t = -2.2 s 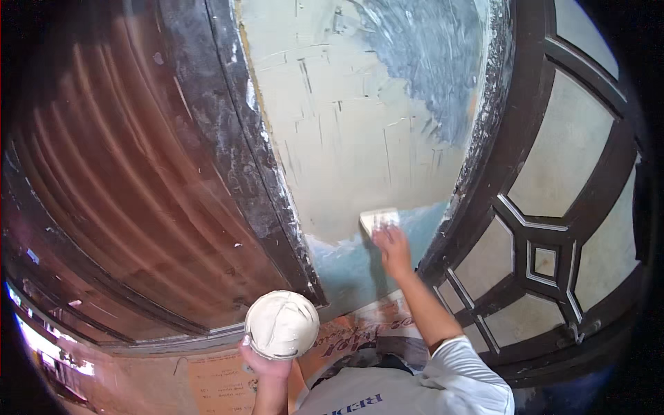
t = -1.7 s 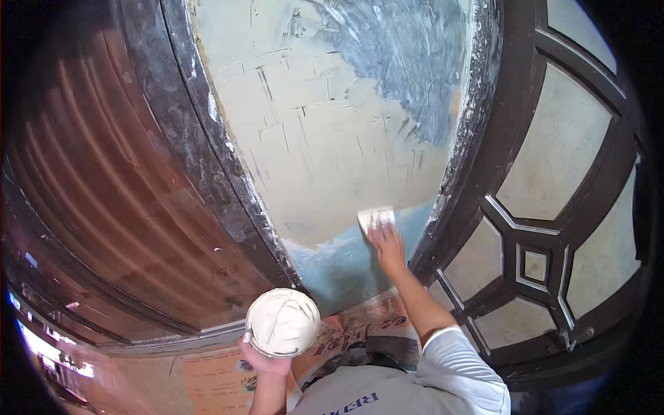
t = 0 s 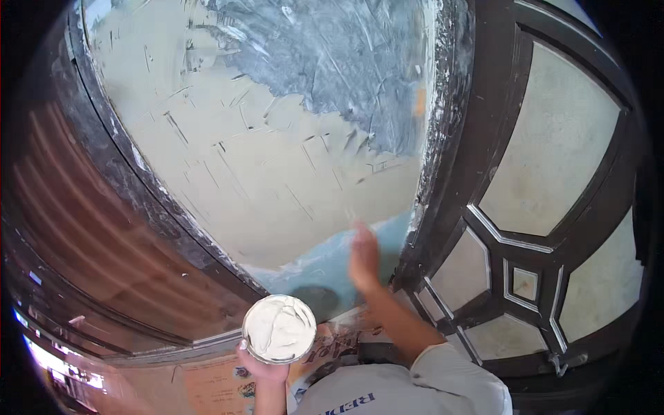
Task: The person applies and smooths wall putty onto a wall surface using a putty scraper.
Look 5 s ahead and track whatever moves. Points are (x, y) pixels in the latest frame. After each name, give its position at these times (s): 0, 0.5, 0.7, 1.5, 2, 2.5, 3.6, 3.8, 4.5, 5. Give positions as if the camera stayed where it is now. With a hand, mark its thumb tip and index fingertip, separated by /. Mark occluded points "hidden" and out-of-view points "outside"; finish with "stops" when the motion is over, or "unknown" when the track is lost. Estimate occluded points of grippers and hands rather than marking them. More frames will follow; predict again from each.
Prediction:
round tub of white putty: (279, 329) (284, 327) (285, 325) (300, 321) (309, 321) (307, 325) (314, 321) (314, 321) (318, 315) (317, 308)
red putty scraper: (356, 223) (329, 230) (365, 194) (352, 181) (378, 182) (403, 240) (396, 179) (372, 184) (375, 216) (351, 258)
left hand: (240, 340)/(262, 312) (245, 336)/(267, 309) (247, 334)/(269, 308) (261, 332)/(283, 304) (269, 332)/(290, 305) (271, 337)/(289, 309) (276, 332)/(297, 305) (277, 331)/(297, 304) (279, 327)/(299, 299) (277, 321)/(299, 290)
right hand: (352, 239)/(358, 220) (337, 246)/(333, 229) (360, 220)/(354, 206) (353, 212)/(343, 200) (372, 213)/(367, 201) (399, 256)/(396, 244) (392, 203)/(390, 190) (371, 208)/(365, 196) (393, 217)/(387, 209) (370, 261)/(361, 250)

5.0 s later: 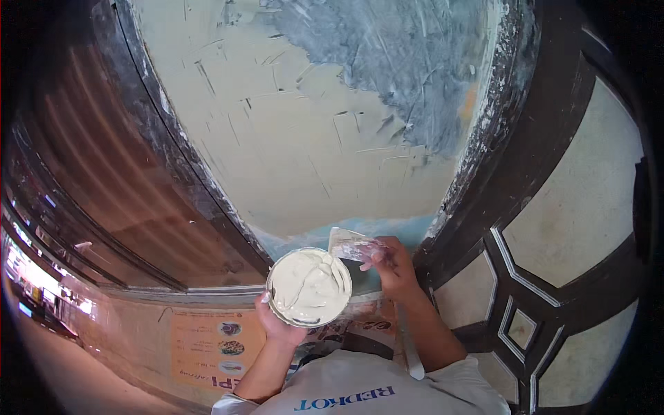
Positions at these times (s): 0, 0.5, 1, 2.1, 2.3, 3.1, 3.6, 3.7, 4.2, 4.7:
round tub of white putty: (308, 287) (288, 282) (268, 274) (263, 283) (262, 286) (278, 292) (296, 293) (297, 296) (297, 303) (273, 314)
red putty scraper: (355, 247) (315, 261) (330, 244) (323, 224) (309, 230) (291, 290) (341, 268) (355, 250) (387, 244) (435, 174)
left hand: (264, 290)/(295, 265) (246, 284)/(277, 261) (227, 272)/(259, 252) (218, 286)/(253, 260) (215, 290)/(250, 261) (238, 295)/(272, 269) (247, 295)/(282, 270) (251, 297)/(286, 272) (251, 305)/(283, 281) (231, 319)/(258, 293)
right hand: (374, 255)/(368, 242) (341, 269)/(332, 258) (348, 257)/(343, 244) (344, 222)/(342, 208) (330, 228)/(327, 213) (314, 315)/(296, 306) (353, 280)/(351, 271) (371, 261)/(370, 248) (403, 250)/(399, 244) (423, 198)/(431, 181)

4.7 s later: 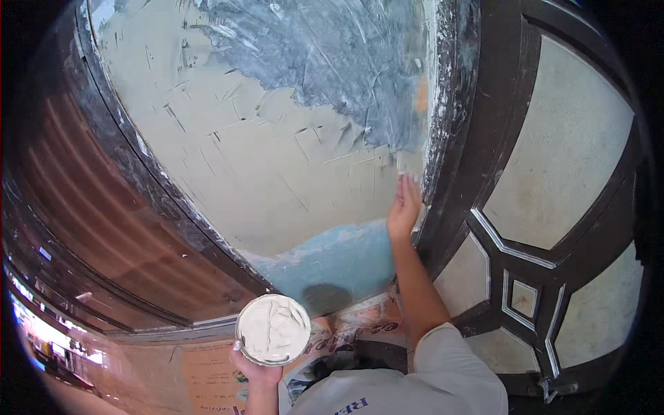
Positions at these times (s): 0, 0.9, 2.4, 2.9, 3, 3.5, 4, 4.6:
round tub of white putty: (273, 330) (273, 322) (277, 321) (273, 322) (275, 322) (276, 323) (273, 325) (261, 311)
red putty scraper: (403, 169) (376, 217) (387, 194) (354, 173) (352, 168) (322, 195) (340, 259) (317, 227)
left hand: (233, 340)/(255, 312) (236, 331)/(257, 303) (238, 327)/(261, 301) (236, 332)/(258, 305) (237, 331)/(259, 305) (240, 331)/(261, 306) (236, 336)/(258, 310) unknown
right hand: (396, 194)/(399, 176) (375, 235)/(378, 218) (376, 215)/(385, 198) (353, 203)/(348, 190) (352, 197)/(343, 186) (327, 225)/(316, 215) (342, 269)/(334, 261) (323, 248)/(312, 242)

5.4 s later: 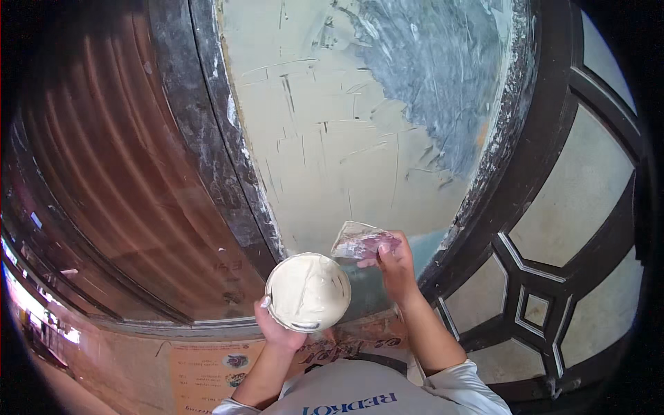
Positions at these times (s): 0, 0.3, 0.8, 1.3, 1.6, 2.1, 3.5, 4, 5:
round tub of white putty: (307, 293) (299, 288) (283, 284) (272, 284) (276, 286) (267, 287) (266, 287) (266, 283) (327, 273)
red putty scraper: (362, 242) (344, 253) (331, 250) (314, 250) (287, 258) (270, 272) (270, 276) (296, 254) (431, 218)
left hand: (265, 295)/(292, 272) (256, 290)/(285, 269) (240, 286)/(272, 266) (232, 284)/(264, 265) (237, 286)/(268, 268) (230, 287)/(259, 269) (229, 285)/(259, 266) (225, 287)/(259, 265) (285, 272)/(314, 253)
right hand: (382, 244)/(377, 233) (359, 259)/(357, 248) (350, 260)/(344, 250) (326, 239)/(329, 222) (293, 250)/(291, 230) (274, 253)/(270, 236) (273, 257)/(266, 243) (312, 252)/(310, 231) (439, 213)/(443, 213)

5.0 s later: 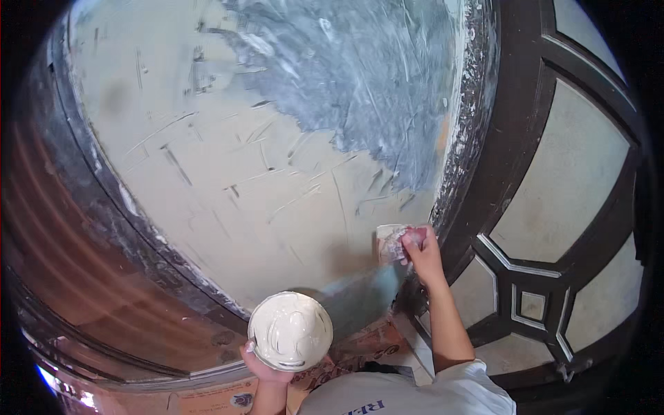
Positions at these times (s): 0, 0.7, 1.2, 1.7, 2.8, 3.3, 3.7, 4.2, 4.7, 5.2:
round tub of white putty: (290, 331) (316, 319) (322, 316) (322, 321) (328, 315) (333, 308) (319, 314) (270, 329) (246, 334) (244, 337)
red putty scraper: (396, 243) (375, 210) (397, 194) (409, 183) (385, 217) (368, 267) (334, 291) (291, 298) (294, 221) (274, 205)
left hand: (247, 341)/(273, 312) (279, 333)/(296, 302) (284, 333)/(301, 302) (286, 340)/(301, 308) (293, 331)/(306, 304) (300, 325)/(315, 298) (287, 330)/(303, 300) (234, 349)/(252, 315) (206, 350)/(225, 317) (206, 352)/(223, 322)
right hand: (404, 236)/(409, 234) (384, 210)/(394, 200) (395, 194)/(406, 189) (404, 191)/(415, 185) (395, 212)/(400, 200) (374, 264)/(365, 245) (337, 289)/(325, 273) (315, 289)/(312, 269) (298, 226)/(315, 209) (289, 191)/(306, 174)

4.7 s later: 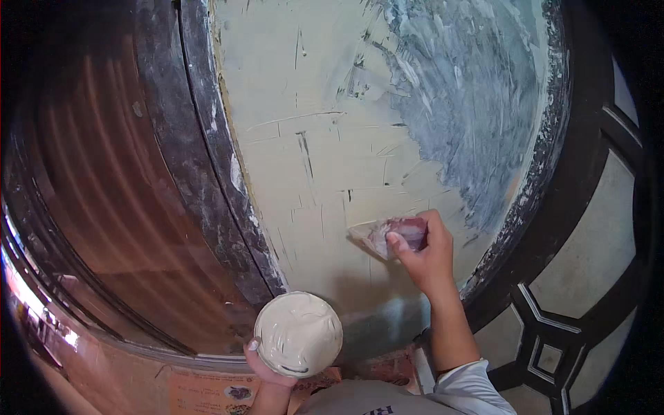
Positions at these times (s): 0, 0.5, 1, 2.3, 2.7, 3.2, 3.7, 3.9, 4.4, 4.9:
round tub of white putty: (298, 333) (291, 335) (295, 333) (301, 336) (285, 329) (275, 332) (271, 336) (266, 336) (260, 341) (256, 344)
red putty scraper: (386, 236) (374, 216) (418, 185) (352, 287) (336, 299) (324, 302) (320, 264) (328, 261) (315, 276) (345, 245)
left hand: (252, 339)/(279, 311) (247, 341)/(271, 316) (250, 339)/(276, 314) (256, 343)/(283, 317) (245, 346)/(265, 314) (232, 349)/(254, 316) (225, 345)/(253, 315) (223, 344)/(250, 317) (216, 346)/(242, 321) (214, 349)/(241, 325)
right hand: (389, 241)/(406, 229) (393, 207)/(409, 196) (416, 187)/(433, 180) (363, 285)/(369, 264) (339, 295)/(342, 276) (341, 305)/(341, 284) (335, 268)/(343, 256) (341, 262)/(352, 250) (331, 272)/(338, 257) (352, 254)/(363, 239)

